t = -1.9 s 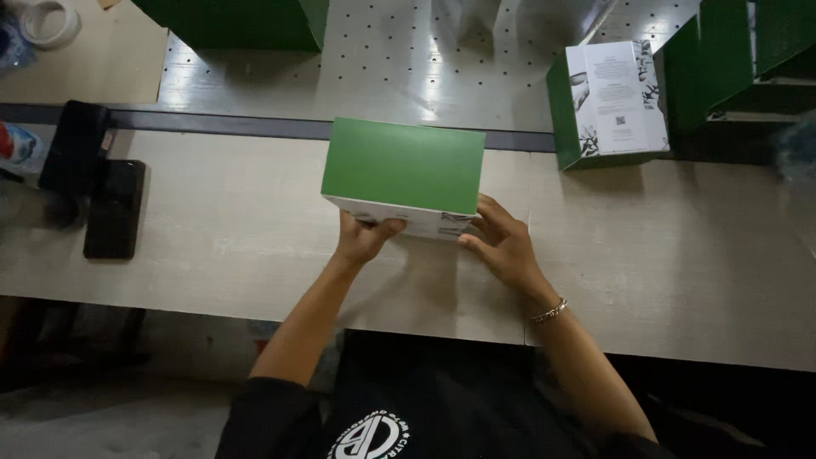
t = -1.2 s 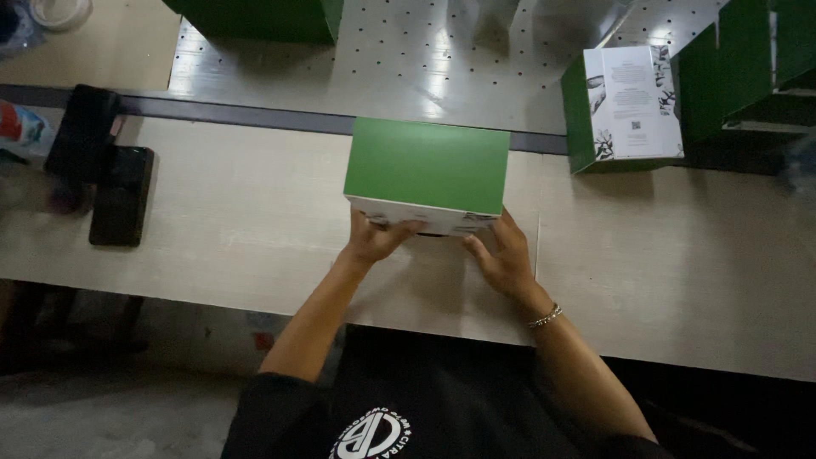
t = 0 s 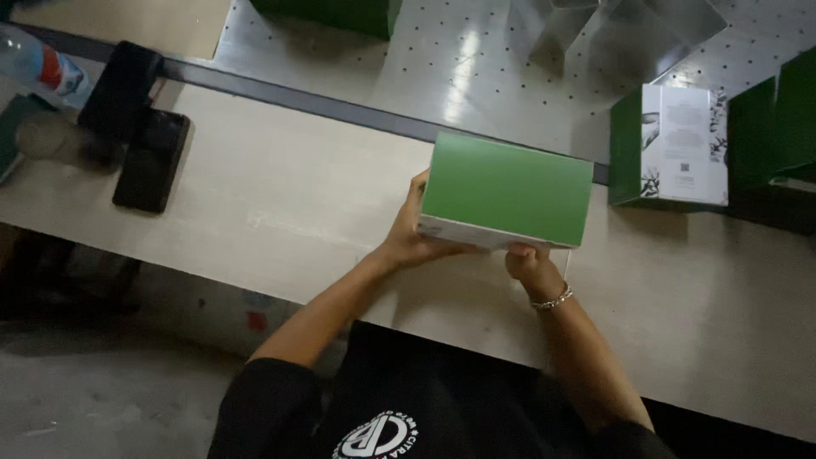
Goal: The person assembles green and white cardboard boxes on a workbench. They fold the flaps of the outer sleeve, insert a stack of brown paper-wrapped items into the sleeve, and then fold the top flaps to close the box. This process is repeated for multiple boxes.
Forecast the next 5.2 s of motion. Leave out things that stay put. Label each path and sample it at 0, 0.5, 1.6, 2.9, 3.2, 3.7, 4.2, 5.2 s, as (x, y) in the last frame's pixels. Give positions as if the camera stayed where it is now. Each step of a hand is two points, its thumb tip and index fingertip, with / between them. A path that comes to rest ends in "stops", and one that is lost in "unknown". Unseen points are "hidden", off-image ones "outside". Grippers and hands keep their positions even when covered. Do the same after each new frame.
green and white box: (506, 191) (501, 191) (508, 148) (515, 168) (526, 177) (528, 165) (527, 187) (529, 195)
left hand: (471, 260)/(445, 182) (449, 244)/(454, 179) (490, 246)/(450, 166) (480, 260)/(451, 194) (474, 261)/(458, 187) (447, 228)/(465, 164) (439, 226)/(477, 163) (497, 259)/(522, 217)
right hand: (529, 253)/(522, 257) (516, 235)/(513, 229) (565, 243)/(520, 217) (491, 240)/(484, 230) (517, 246)/(539, 235) (574, 225)/(559, 202) (553, 254)/(558, 193) (548, 256)/(549, 219)

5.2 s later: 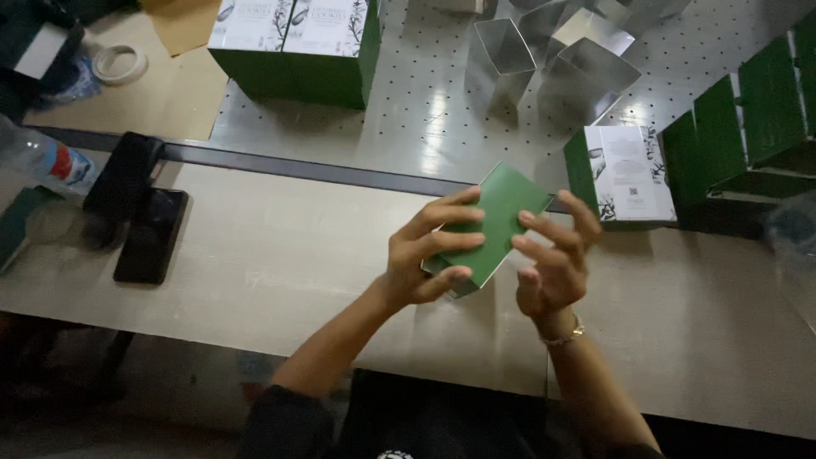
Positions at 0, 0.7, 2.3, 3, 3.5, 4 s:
green and white box: (491, 227) (454, 242) (510, 234) (495, 245) (504, 242) (495, 238)
left hand: (470, 282)/(487, 245) (494, 290)/(448, 216) (535, 229)/(544, 112) (444, 261)/(451, 198) (417, 259)/(462, 150) (446, 261)/(456, 205)
right hand: (515, 277)/(513, 245) (427, 288)/(411, 149) (514, 190)/(497, 137) (525, 293)/(515, 249) (643, 307)/(602, 157) (520, 258)/(495, 242)

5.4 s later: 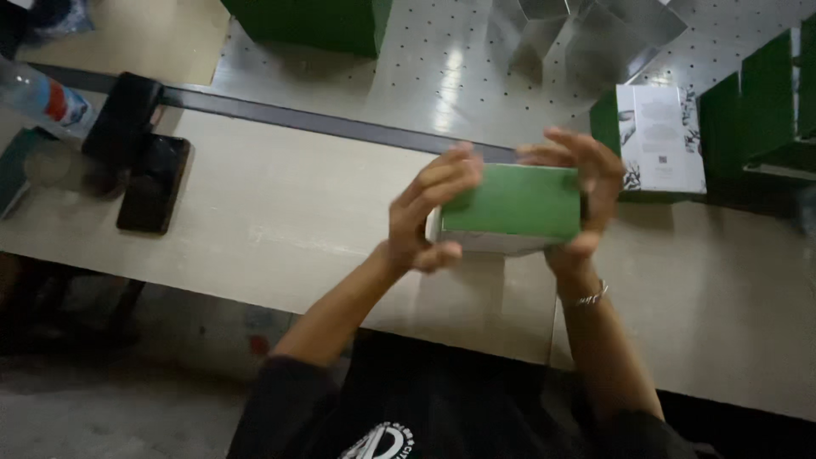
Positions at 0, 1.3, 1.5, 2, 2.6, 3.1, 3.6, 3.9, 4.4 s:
green and white box: (507, 207) (599, 80) (656, 15) (582, 140) (507, 191) (507, 142) (490, 143) (507, 141) (488, 150)
silver cardboard sleeve: hidden (508, 219) (565, 152) (545, 219) (555, 259) (521, 224) (550, 220) (561, 218) (567, 207)
brown tape-wrapped block: hidden (490, 241) (490, 241) (396, 184) (352, 168) stops
left hand: (468, 252)/(475, 185) (467, 235)/(443, 104) (450, 238)/(425, 57) (402, 226)/(367, 195) (493, 307)/(507, 243) (481, 211)/(475, 195) (505, 226)/(501, 192) (505, 217)/(522, 182) (543, 273)/(565, 172)
right hand: (577, 253)/(554, 169) (553, 209)/(637, 140) (701, 98)/(781, 37) (594, 188)/(588, 180) (580, 198)/(548, 202) (557, 273)/(591, 231) (516, 251)/(500, 253) (511, 272)/(515, 237) (606, 195)/(579, 189)

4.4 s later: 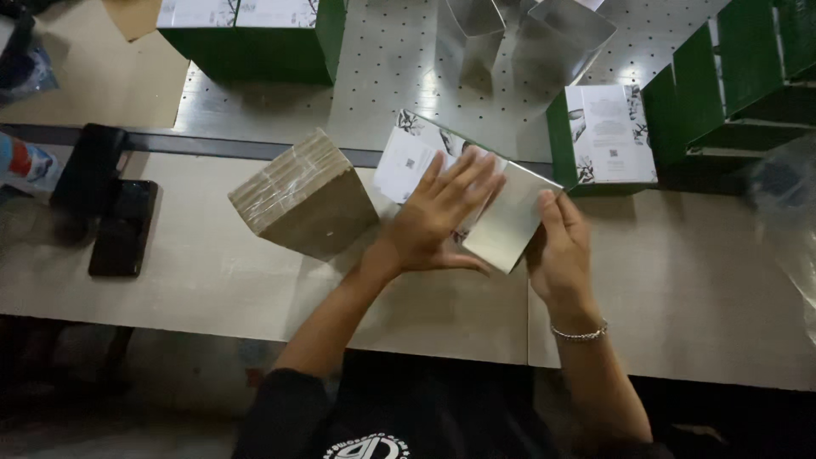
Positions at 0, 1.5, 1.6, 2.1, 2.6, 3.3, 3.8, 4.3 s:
green and white box: (431, 168) (452, 185) (454, 159) outside outside outside stops
silver cardboard sleeve: (510, 214) (449, 108) (436, 74) outside outside outside stops
brown tape-wrapped block: (303, 195) (303, 195) (303, 195) (303, 195) (303, 195) (300, 206) (397, 190) (440, 194)
silver cardboard sleeve: (562, 43) (562, 43) (562, 43) (562, 43) (562, 43) (562, 43) (562, 43) (550, 102)
left hand: (500, 279)/(504, 181) (408, 186)/(412, 168) (396, 197)/(410, 181) (440, 294)/(430, 249) (438, 285)/(434, 255) (340, 249)/(327, 237) (405, 246)/(398, 217) (434, 243)/(391, 176)
right hand: (547, 199)/(523, 196) (479, 257)/(480, 212) (470, 226)/(485, 183) (326, 45)/outside (280, 20)/outside (458, 160)/(466, 151) (552, 86)/(576, 60) (574, 123)/(590, 108)

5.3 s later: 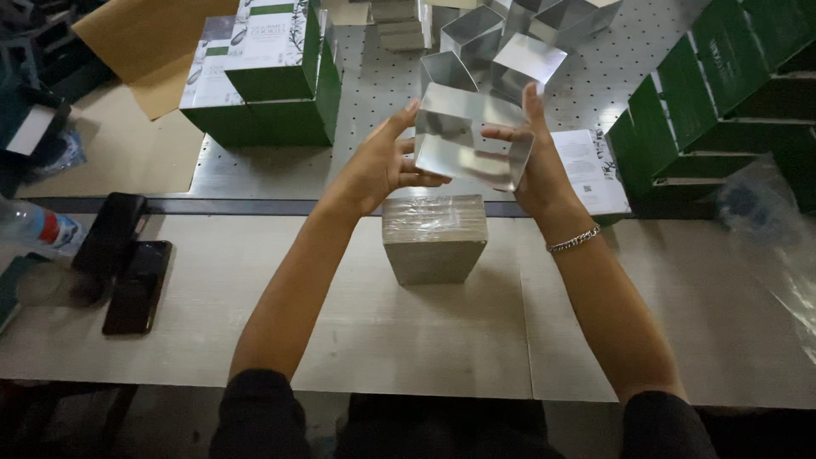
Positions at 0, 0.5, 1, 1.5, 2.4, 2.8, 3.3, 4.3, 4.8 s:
brown tape-wrapped block: (435, 237) (435, 237) (435, 237) (435, 237) (435, 237) (477, 247) (478, 248) (445, 192) (440, 189)
silver cardboard sleeve: (472, 138) (459, 114) (450, 130) (434, 132) (436, 262) (462, 288) (464, 287) (438, 239) (437, 240)
green and white box: (590, 175) (590, 175) (590, 175) (590, 175) (590, 175) (590, 175) (590, 175) (533, 283) (479, 294)
left hand: (417, 112)/(429, 113) (403, 145)/(405, 95) (403, 172)/(395, 114) (384, 176)/(385, 147) (409, 281)/(386, 212) (432, 307)/(426, 246) (425, 297)/(411, 240) (432, 248)/(406, 205) (459, 335)/(425, 250)
right hand: (534, 96)/(520, 98) (480, 161)/(521, 89) (480, 180)/(504, 119) (478, 190)/(482, 153) (456, 283)/(469, 220) (470, 294)/(490, 304) (538, 237)/(590, 197) (601, 316)/(550, 292) (541, 284)/(527, 275)

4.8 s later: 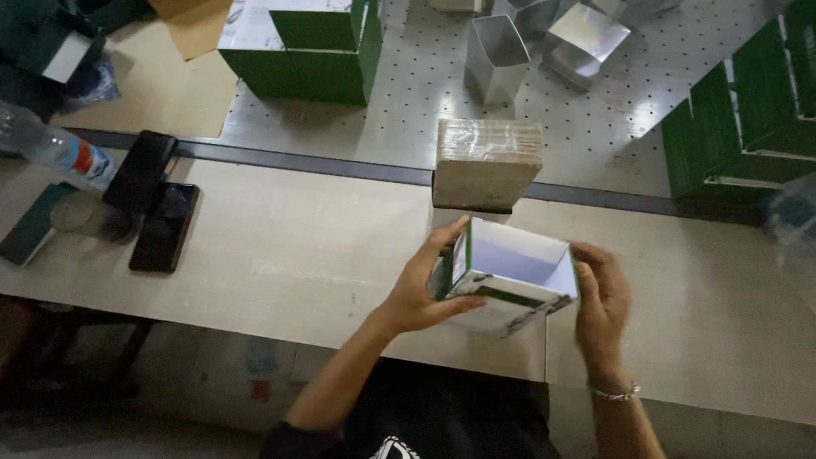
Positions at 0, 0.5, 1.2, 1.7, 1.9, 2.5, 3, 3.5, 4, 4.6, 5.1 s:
green and white box: (505, 275) (495, 290) (476, 284) (487, 275) (488, 281) (495, 272) (492, 265) (482, 273) (499, 274) (484, 281) (476, 277)
left hand: (487, 313)/(462, 224) (494, 337)/(484, 245) (491, 325)/(484, 248) (499, 323)/(493, 242) (493, 322)/(500, 253) (495, 316)/(488, 227) (489, 312)/(481, 221) (496, 317)/(490, 231) (500, 326)/(500, 232) (494, 323)/(502, 248) (490, 319)/(502, 241)
right hand: (577, 272)/(561, 261) (519, 268)/(517, 259) (507, 298)/(508, 283) (518, 283)/(521, 258) (517, 284)/(519, 268) (522, 267)/(519, 245) (520, 252)/(524, 238) (515, 250)/(521, 256) (527, 251)/(521, 241) (524, 260)/(511, 253) (512, 258)/(506, 252)

